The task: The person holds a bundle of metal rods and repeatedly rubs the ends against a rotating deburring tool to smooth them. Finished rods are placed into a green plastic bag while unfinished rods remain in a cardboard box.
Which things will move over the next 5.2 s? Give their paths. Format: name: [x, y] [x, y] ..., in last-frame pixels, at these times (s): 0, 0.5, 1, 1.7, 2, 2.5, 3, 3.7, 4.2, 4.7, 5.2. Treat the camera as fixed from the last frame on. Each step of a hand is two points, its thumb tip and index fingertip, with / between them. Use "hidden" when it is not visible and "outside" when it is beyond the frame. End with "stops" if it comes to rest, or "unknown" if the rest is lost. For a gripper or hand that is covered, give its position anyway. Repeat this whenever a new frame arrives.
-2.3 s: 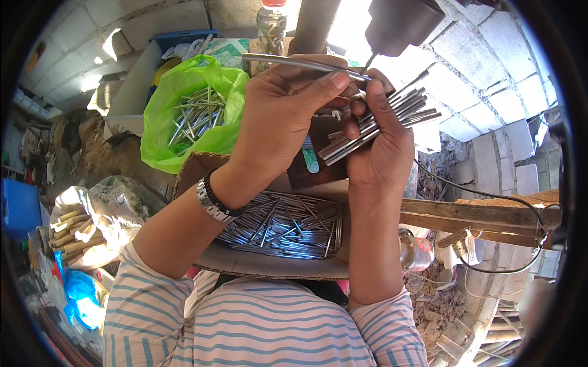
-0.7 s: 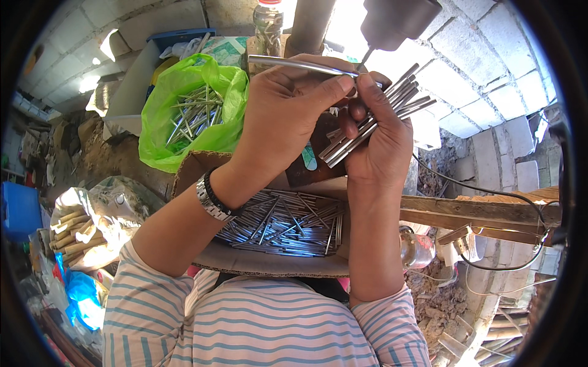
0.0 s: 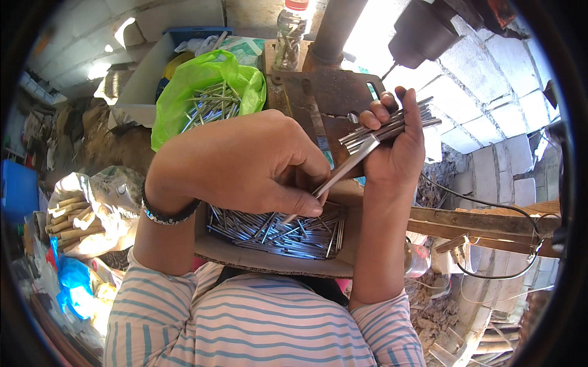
thin metal rod: [332, 181] [222, 81] hidden hidden hidden hidden hidden hidden hidden hidden hidden
thin metal rod: hidden hidden [386, 105] [356, 72] [360, 75] [401, 92] [397, 92] [401, 91] [403, 94] [402, 91] [398, 91]
left hand: [311, 203]/[307, 190] [220, 97]/[209, 88] [343, 116]/[340, 106] [317, 62]/[320, 60] [335, 68]/[338, 59] [359, 79]/[360, 75] [363, 80]/[363, 79] [364, 80]/[363, 74] [363, 80]/[364, 76] [364, 81]/[363, 71] [362, 84]/[360, 75]
right hand: [417, 96]/[399, 92] [423, 95]/[398, 91] [414, 95]/[394, 82] [407, 93]/[389, 84] [408, 94]/[394, 87] [397, 93]/[392, 87] [401, 93]/[394, 88] [401, 93]/[396, 92] [402, 93]/[399, 96] [400, 94]/[391, 87] [393, 91]/[388, 88]

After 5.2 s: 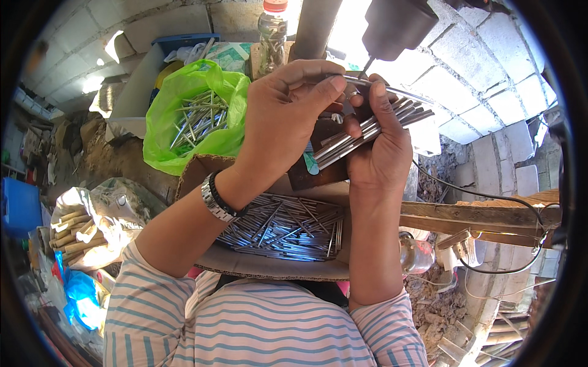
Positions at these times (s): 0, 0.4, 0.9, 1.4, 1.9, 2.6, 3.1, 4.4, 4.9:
thin metal rod: [382, 86] [384, 86] [385, 86] [389, 89] [385, 86] [176, 68] hidden hidden hidden
thin metal rod: hidden hidden hidden hidden hidden hidden [370, 118] [372, 87] [374, 87]
left hand: [341, 83]/[340, 73] [345, 82]/[346, 72] [347, 84]/[346, 72] [347, 83]/[347, 75] [347, 85]/[347, 68] [159, 60]/[153, 46] [326, 120]/[321, 112] [344, 82]/[345, 76] [349, 83]/[350, 74]
right hand: [378, 87]/[373, 84] [383, 88]/[376, 80] [385, 89]/[377, 81] [386, 89]/[384, 89] [382, 91]/[378, 79] [408, 88]/[382, 79] [413, 91]/[384, 80] [374, 89]/[373, 79] [380, 88]/[373, 78]

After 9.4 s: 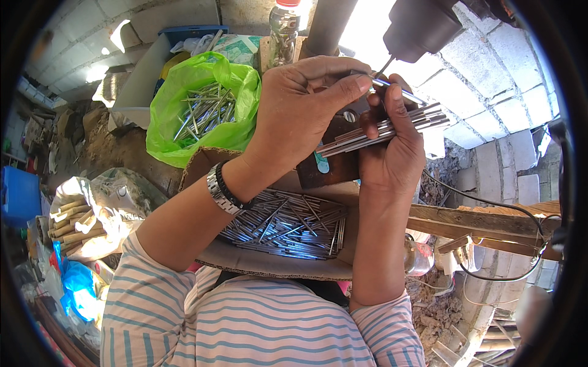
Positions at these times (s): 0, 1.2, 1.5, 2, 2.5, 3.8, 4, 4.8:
thin metal rod: hidden hidden [388, 115] [374, 93] [357, 72] [325, 64] stops
left hand: [369, 84]/[370, 70] [251, 65]/[248, 55] [342, 118]/[338, 105] [352, 84]/[347, 77] [325, 58]/[324, 54] [346, 74]/[350, 64] stops
right hand: [397, 90]/[391, 81] [426, 93]/[395, 77] [428, 95]/[398, 76] [412, 89]/[383, 81] [409, 90]/[396, 84] [391, 90]/[380, 81] stops

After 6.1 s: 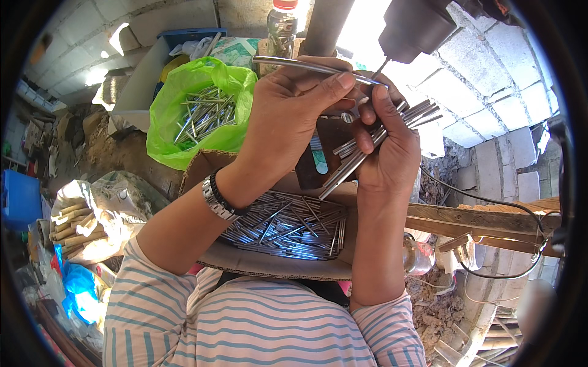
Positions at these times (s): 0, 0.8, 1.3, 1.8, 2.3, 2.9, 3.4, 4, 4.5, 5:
thin metal rod: [322, 67] [324, 66] [325, 66] [326, 67] [328, 73] [199, 59] hidden hidden hidden hidden
thin metal rod: hidden hidden hidden hidden hidden hidden hidden [385, 129] [378, 100] [390, 92]
right hand: [384, 89]/[375, 81] [386, 89]/[380, 78] [388, 90]/[379, 79] [388, 90]/[379, 79] [381, 90]/[378, 84] [421, 89]/[387, 84] [430, 95]/[401, 91] [434, 95]/[402, 116] [400, 85]/[388, 96] [417, 92]/[396, 90]

